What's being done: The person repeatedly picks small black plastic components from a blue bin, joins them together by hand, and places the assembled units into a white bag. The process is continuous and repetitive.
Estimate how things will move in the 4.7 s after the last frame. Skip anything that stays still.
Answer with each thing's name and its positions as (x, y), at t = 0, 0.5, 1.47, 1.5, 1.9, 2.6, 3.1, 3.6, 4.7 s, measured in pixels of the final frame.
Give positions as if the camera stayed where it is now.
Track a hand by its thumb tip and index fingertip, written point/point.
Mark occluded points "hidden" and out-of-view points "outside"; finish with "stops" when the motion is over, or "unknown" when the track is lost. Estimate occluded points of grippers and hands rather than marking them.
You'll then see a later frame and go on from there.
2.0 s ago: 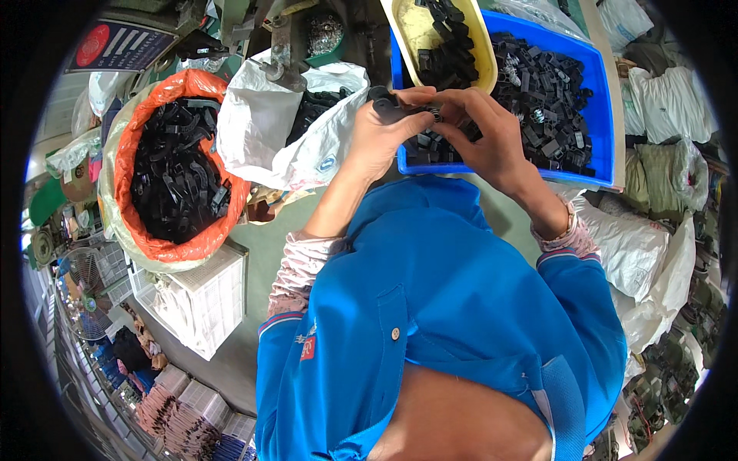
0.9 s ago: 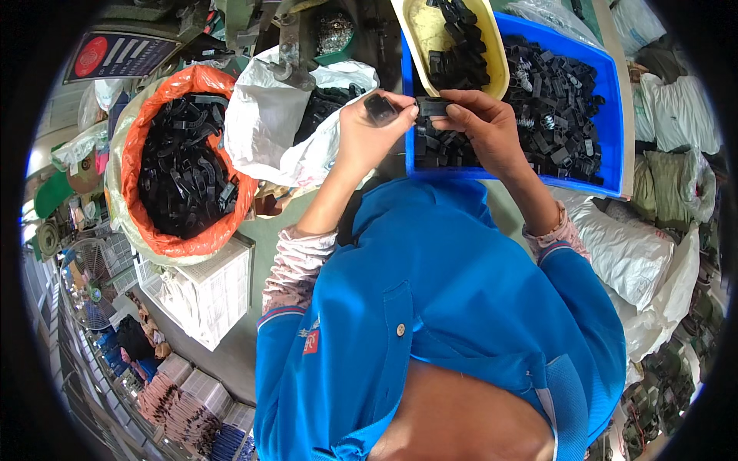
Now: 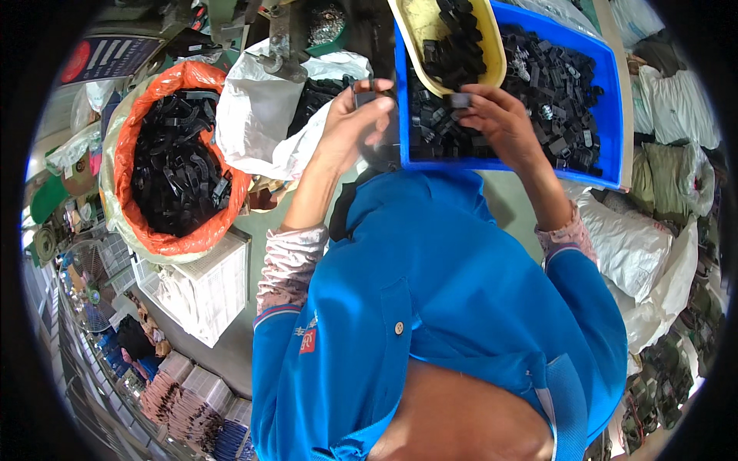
curved black lever: (369, 115) (353, 93) (382, 102) (381, 101) (375, 90) (372, 82) (386, 135) (406, 137) (375, 97)
small black plastic sleeve: (460, 100) (392, 93) (402, 109) (400, 107) (417, 89) (429, 80) (449, 67) (442, 88) hidden
left hand: (389, 104)/(393, 85) (381, 97)/(377, 77) (416, 117)/(408, 99) (415, 114)/(407, 96) (408, 91)/(400, 76) (402, 82)/(394, 74) (411, 108)/(420, 92) (429, 122)/(436, 106) (380, 112)/(367, 111)
right hand: (471, 93)/(456, 88) (429, 135)/(433, 133) (428, 98)/(422, 92) (428, 97)/(422, 90) (434, 94)/(420, 84) (441, 84)/(432, 73) (464, 61)/(451, 50) (453, 80)/(445, 72) (433, 1)/outside

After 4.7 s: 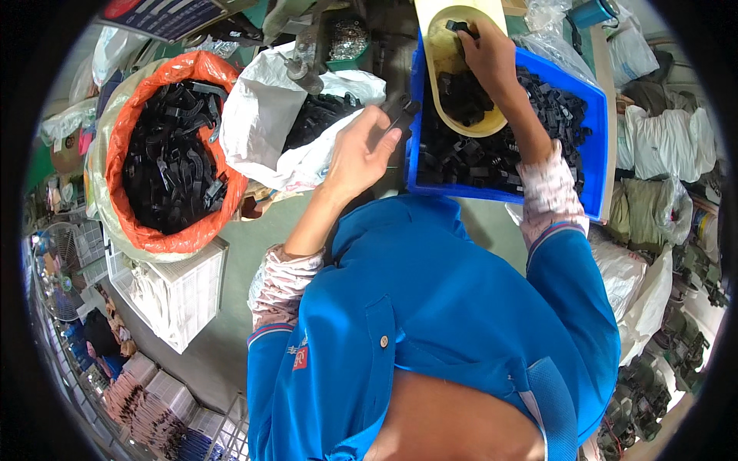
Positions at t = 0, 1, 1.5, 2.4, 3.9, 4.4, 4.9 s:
curved black lever: (393, 121) (298, 100) (282, 66) (277, 72) hidden hidden hidden
black plastic hinge piece: (459, 27) (333, 81) (315, 56) (310, 58) hidden hidden hidden
curved black lever: hidden hidden hidden hidden (237, 130) (414, 161) (466, 164)
left hand: (397, 135)/(383, 133) (299, 113)/(289, 109) (281, 79)/(276, 65) (275, 85)/(276, 71) (210, 118)/(224, 100) (439, 150)/(437, 144) (480, 181)/(483, 165)
right hand: (456, 37)/(464, 34) (331, 89)/(328, 75) (312, 65)/(310, 53) (372, 52)/(367, 39) (327, 99)/(327, 88) (482, 152)/(472, 134) (512, 177)/(513, 162)

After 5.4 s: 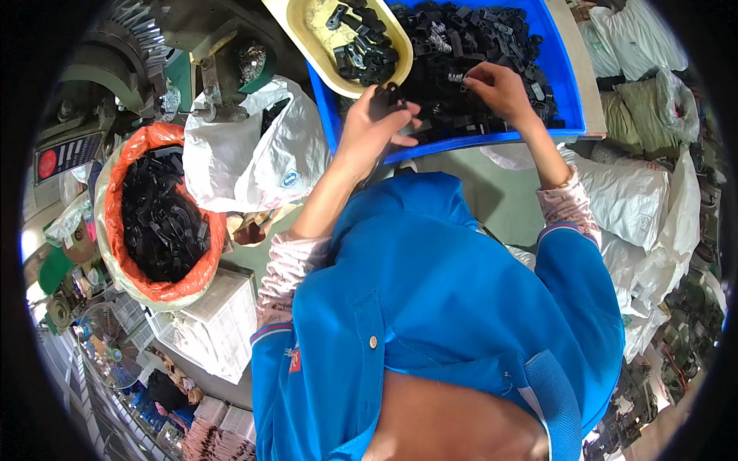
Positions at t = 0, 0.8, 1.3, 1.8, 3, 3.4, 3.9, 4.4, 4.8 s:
curved black lever: (384, 106) (432, 84) (401, 94) (351, 93) (363, 136) (368, 136) (371, 134) (368, 110) (326, 105)
small black plastic sleeve: hidden (448, 74) (417, 78) (407, 79) (406, 61) (397, 72) (392, 82) hidden hidden
small metal coil spring: (457, 78) (486, 76) (438, 74) (389, 76) (396, 75) (388, 92) hidden hidden hidden
left hand: (412, 114)/(403, 99) (466, 95)/(462, 72) (433, 94)/(422, 69) (383, 82)/(378, 73) (373, 104)/(384, 89) (381, 110)/(392, 93) (381, 108)/(390, 95) (384, 109)/(374, 93) (336, 116)/(320, 119)
right hand: (465, 81)/(467, 78) (497, 78)/(491, 70) (441, 82)/(426, 68) (421, 81)/(411, 70) (421, 47)/(411, 45) (403, 60)/(397, 55) (396, 72)/(394, 68) (387, 98)/(389, 101) (347, 38)/(347, 32)

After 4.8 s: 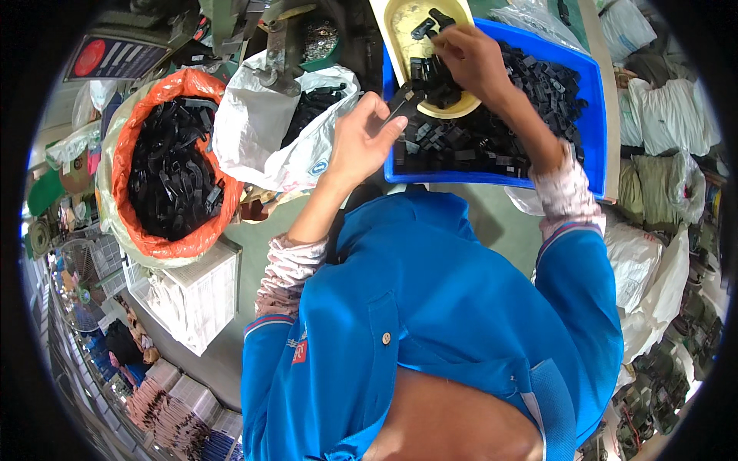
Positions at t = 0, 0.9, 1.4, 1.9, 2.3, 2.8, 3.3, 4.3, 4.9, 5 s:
curved black lever: (395, 109) (291, 105) (253, 88) (255, 76) (255, 80) (251, 80) hidden hidden hidden hidden
black plastic hinge piece: (436, 37) (311, 79) (284, 71) (286, 61) (280, 62) (279, 57) hidden hidden hidden hidden
curved black lever: hidden hidden hidden hidden hidden hidden hidden (183, 167) (443, 165) (444, 174)
left hand: (402, 123)/(385, 121) (296, 118)/(280, 122) (253, 102)/(252, 75) (256, 88)/(249, 78) (251, 94)/(249, 84) (249, 96)/(247, 86) (249, 175)/(247, 166) (159, 169)/(173, 147) (473, 168)/(472, 161) (473, 169)/(473, 161)
right hand: (432, 53)/(433, 47) (312, 91)/(298, 71) (284, 84)/(279, 69) (284, 73)/(283, 57) (330, 53)/(325, 43) (345, 47)/(341, 38) (289, 51)/(289, 52) (507, 152)/(497, 134) (488, 182)/(491, 159) (485, 188)/(489, 166)

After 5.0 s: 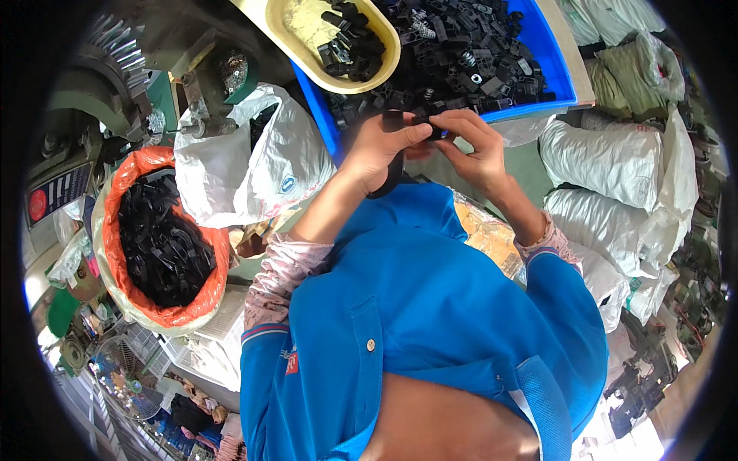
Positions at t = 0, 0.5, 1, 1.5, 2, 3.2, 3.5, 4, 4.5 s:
curved black lever: (394, 144) (389, 120) (423, 111) (403, 86) (355, 126) (309, 100) (311, 110) (290, 111) (330, 137)
small black plastic sleeve: (432, 130) (415, 110) (440, 94) (434, 82) (360, 81) (364, 73) (365, 91) (358, 81) (377, 61)
small metal coil spring: hidden hidden (477, 81) (456, 70) (373, 88) hidden hidden (341, 86) (362, 72)
left hand: (420, 126)/(419, 119) (411, 104)/(414, 89) (448, 72)/(448, 75) (441, 94)/(432, 73) (336, 79)/(348, 71) (347, 94)/(345, 86) (340, 102)/(336, 95) (319, 96)/(322, 88) (321, 113)/(326, 101)
right hand: (443, 140)/(436, 117) (484, 67)/(478, 62) (487, 84)/(481, 71) (469, 71)/(463, 61) (393, 92)/(386, 85) (378, 90)/(373, 56) (381, 86)/(369, 76) (375, 77)/(364, 71) (391, 50)/(374, 48)

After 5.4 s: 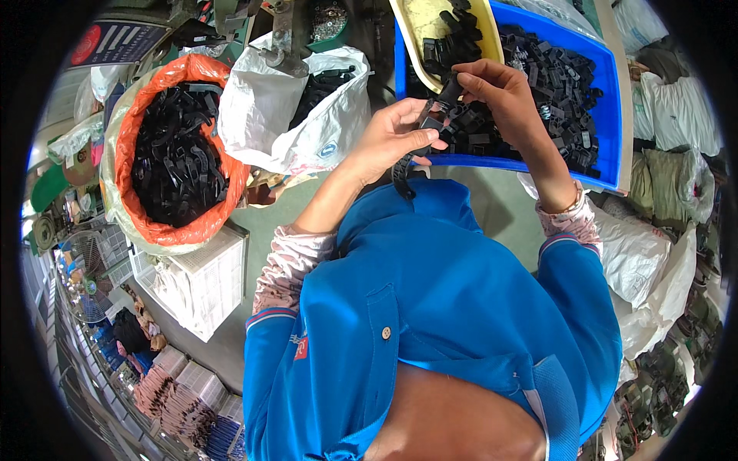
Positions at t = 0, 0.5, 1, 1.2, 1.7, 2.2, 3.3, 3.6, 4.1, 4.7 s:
curved black lever: (412, 148) (411, 145) (412, 136) (413, 135) (418, 119) (379, 111) (290, 88) (276, 89) (257, 57) (263, 58)
black plastic hinge piece: hidden hidden hidden hidden hidden hidden (319, 62) (300, 66) (286, 39) (287, 42)
left hand: (436, 132)/(439, 109) (432, 127)/(435, 105) (431, 120)/(431, 105) (431, 122)/(431, 105) (432, 133)/(419, 107) (390, 125)/(370, 114) (296, 101)/(281, 108) (280, 100)/(264, 108) (260, 70)/(254, 51) (258, 76)/(255, 66)
right hand: (462, 79)/(453, 73) (459, 77)/(452, 69) (447, 86)/(444, 79) (446, 94)/(444, 89) (442, 107)/(442, 112) (407, 94)/(403, 99) (332, 57)/(329, 50) (301, 69)/(296, 58) (286, 48)/(281, 39) (345, 38)/(339, 28)

